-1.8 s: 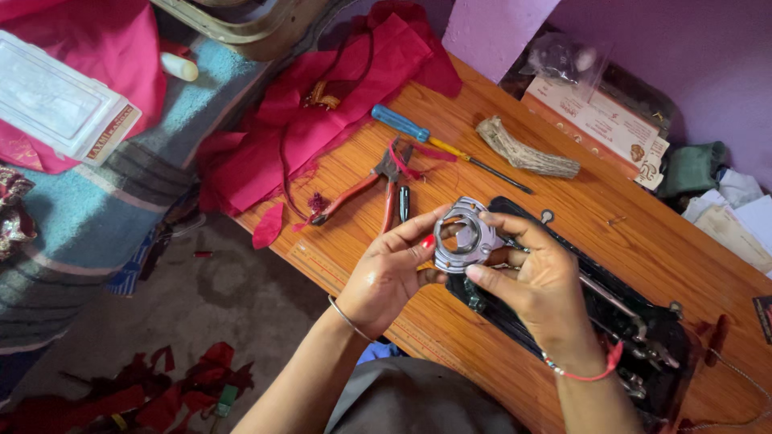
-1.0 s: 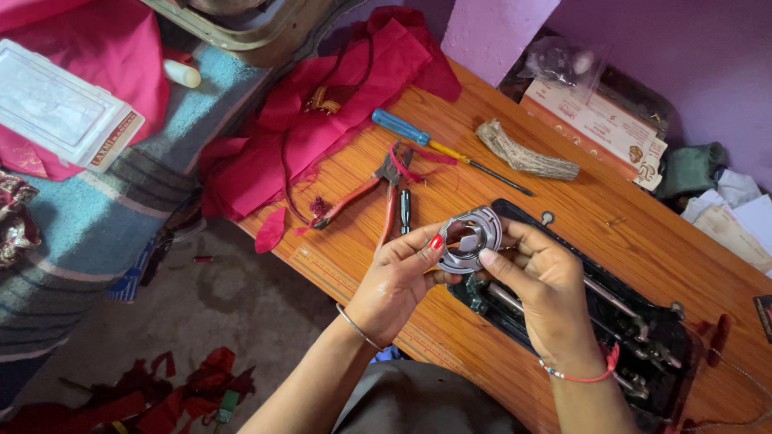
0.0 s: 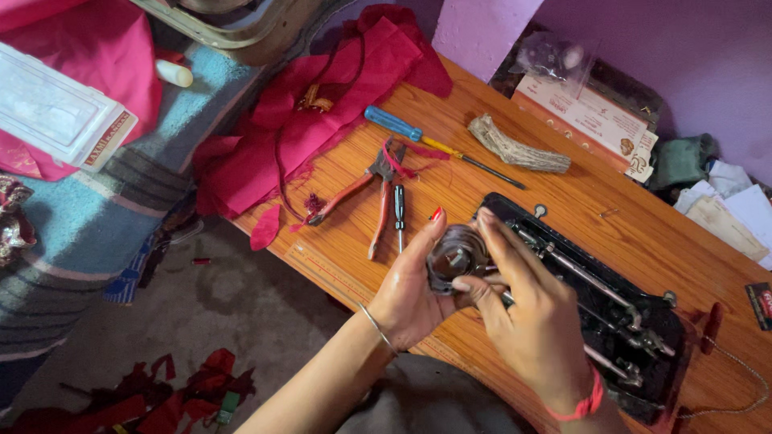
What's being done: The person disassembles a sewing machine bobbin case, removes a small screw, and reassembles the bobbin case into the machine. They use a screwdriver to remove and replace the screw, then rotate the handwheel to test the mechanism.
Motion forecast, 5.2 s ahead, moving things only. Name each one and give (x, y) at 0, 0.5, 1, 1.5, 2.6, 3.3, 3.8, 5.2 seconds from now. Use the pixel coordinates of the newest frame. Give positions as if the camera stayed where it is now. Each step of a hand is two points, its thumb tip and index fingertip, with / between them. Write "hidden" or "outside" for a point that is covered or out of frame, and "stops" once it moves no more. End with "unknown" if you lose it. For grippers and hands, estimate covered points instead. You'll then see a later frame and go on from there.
round metal bobbin case assembly: (457, 258) (457, 266) (460, 257) (455, 261) (460, 261) (445, 244) (436, 246) (447, 251)
left hand: (437, 214)/(491, 232) (454, 235)/(484, 245) (454, 225)/(484, 233) (459, 229)/(482, 240) (456, 224)/(482, 239) (431, 211)/(461, 223) (406, 206)/(448, 223) (438, 225)/(470, 223)
right hand: (460, 278)/(484, 215) (485, 300)/(459, 275) (471, 260)/(460, 262) (488, 292)/(466, 262) (486, 281)/(468, 259) (454, 245)/(446, 272) (455, 260)/(445, 277) (458, 260)/(468, 254)

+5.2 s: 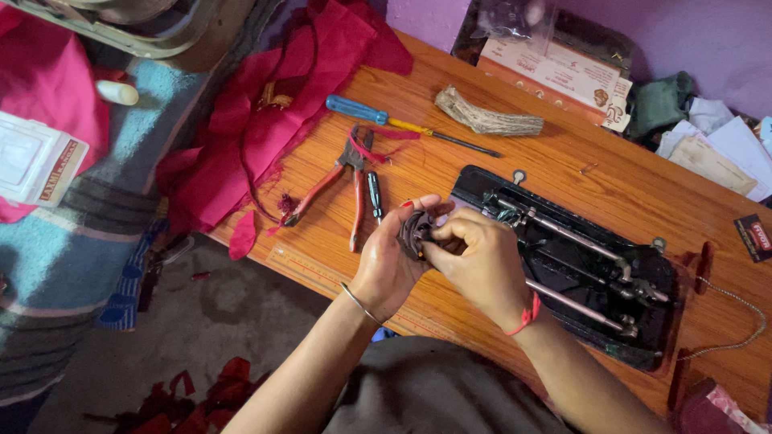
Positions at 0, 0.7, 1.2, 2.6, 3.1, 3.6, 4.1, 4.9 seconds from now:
round metal bobbin case assembly: (416, 234) (424, 242) (420, 231) (427, 240) (419, 226) (417, 239) (421, 239) (424, 249)
left hand: (405, 209)/(437, 203) (419, 198)/(455, 209) (412, 188)/(439, 211) (414, 191)/(444, 211) (402, 191)/(430, 207) (403, 190)/(444, 225) (411, 198)/(442, 237) (420, 212)/(446, 239)
right hand: (428, 242)/(437, 234) (444, 255)/(426, 247) (423, 240)/(419, 240) (445, 244)/(434, 235) (432, 238)/(427, 247) (431, 254)/(421, 246) (435, 233)/(439, 235) (433, 257)/(434, 240)

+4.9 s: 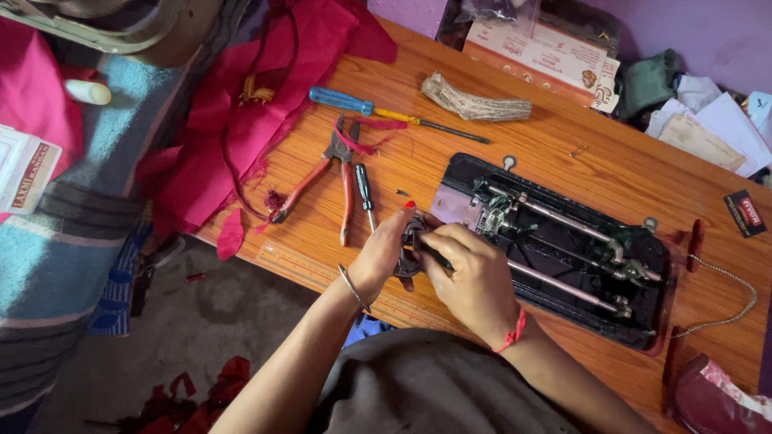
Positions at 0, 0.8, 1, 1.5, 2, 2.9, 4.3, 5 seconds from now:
round metal bobbin case assembly: (413, 245) (436, 252) (441, 254) (451, 263) (456, 260) (461, 267) (468, 254) (477, 257)
left hand: (407, 207)/(435, 234) (417, 218)/(449, 218) (426, 222)/(455, 220) (440, 245)/(455, 237) (438, 242)/(447, 229) (455, 272)/(462, 257) (445, 256)/(460, 245) (429, 267)/(432, 239)
right hand: (421, 253)/(421, 235) (456, 257)/(449, 238) (458, 262)/(448, 250) (469, 270)/(458, 251) (474, 265)/(461, 252) (480, 265)/(462, 247) (480, 268)/(486, 238) (501, 257)/(495, 241)

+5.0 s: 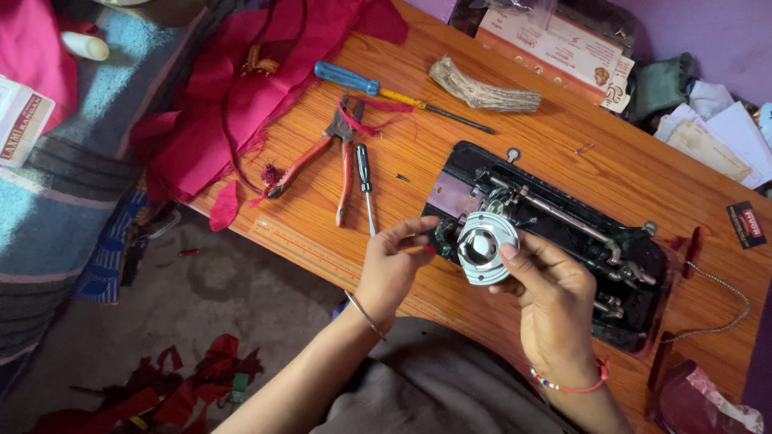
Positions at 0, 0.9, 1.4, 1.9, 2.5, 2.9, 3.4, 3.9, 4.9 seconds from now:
round metal bobbin case assembly: (486, 248) (507, 219) (500, 207) (485, 196) (483, 190) stops
left hand: (433, 255)/(438, 227) (501, 261)/(486, 206) (496, 226)/(480, 182) (475, 213)/(475, 189) (473, 216)/(470, 194) (478, 210)/(474, 191) (477, 213)/(473, 190) (473, 214)/(466, 190) (473, 207)/(462, 183)
right hand: (512, 250)/(506, 234) (532, 231)/(519, 229) (528, 215)/(524, 194) (510, 187)/(488, 177) (509, 187)/(493, 162) (535, 196)/(534, 168) (519, 197)/(493, 173) (502, 190)/(483, 179) (496, 181)/(482, 165)

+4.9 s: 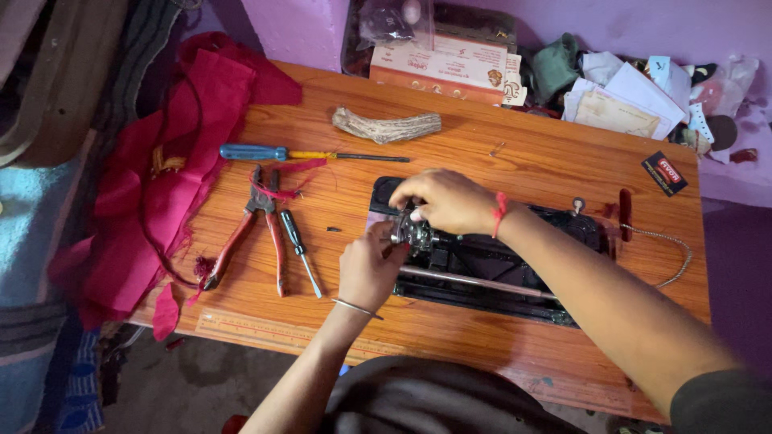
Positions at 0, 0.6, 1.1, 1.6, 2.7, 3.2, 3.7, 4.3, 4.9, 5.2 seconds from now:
round metal bobbin case assembly: (408, 225) (405, 221) (411, 230) (408, 229) (417, 230) (421, 235) (418, 240) (420, 239) (429, 226) (431, 225)
left hand: (406, 246)/(390, 224) (396, 246)/(387, 219) (399, 253)/(394, 227) (396, 242)/(393, 219) (423, 251)/(392, 205) (417, 264)/(410, 218) (404, 276)/(406, 228) (428, 274)/(411, 238) (429, 238)/(428, 208) (430, 238)/(423, 211)
right hand: (416, 217)/(399, 206) (406, 233)/(415, 228) (419, 253)/(416, 234) (424, 220)/(400, 205) (441, 226)/(417, 223) (442, 224)/(421, 222) (436, 228)/(413, 229) (445, 218)/(422, 189) (469, 223)/(472, 190) (470, 224)/(472, 192)

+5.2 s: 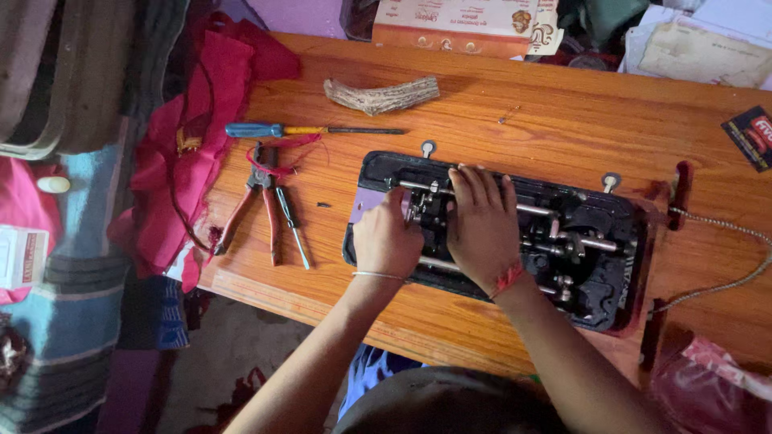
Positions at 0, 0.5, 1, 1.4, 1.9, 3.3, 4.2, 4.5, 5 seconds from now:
left hand: (407, 221)/(403, 191) (408, 213)/(405, 186) (406, 218)/(399, 184) (401, 236)/(405, 192) (406, 232)/(398, 217) (401, 229)/(393, 195) (410, 237)/(399, 198) (410, 243)/(396, 197) (404, 241)/(401, 190)
right hand: (452, 206)/(455, 170) (452, 208)/(460, 170) (449, 205)/(455, 166) (431, 191)/(393, 186) (409, 195)/(403, 197) (409, 205)/(406, 196) (409, 183)/(392, 180) (428, 189)/(397, 171) (435, 187)/(404, 172)

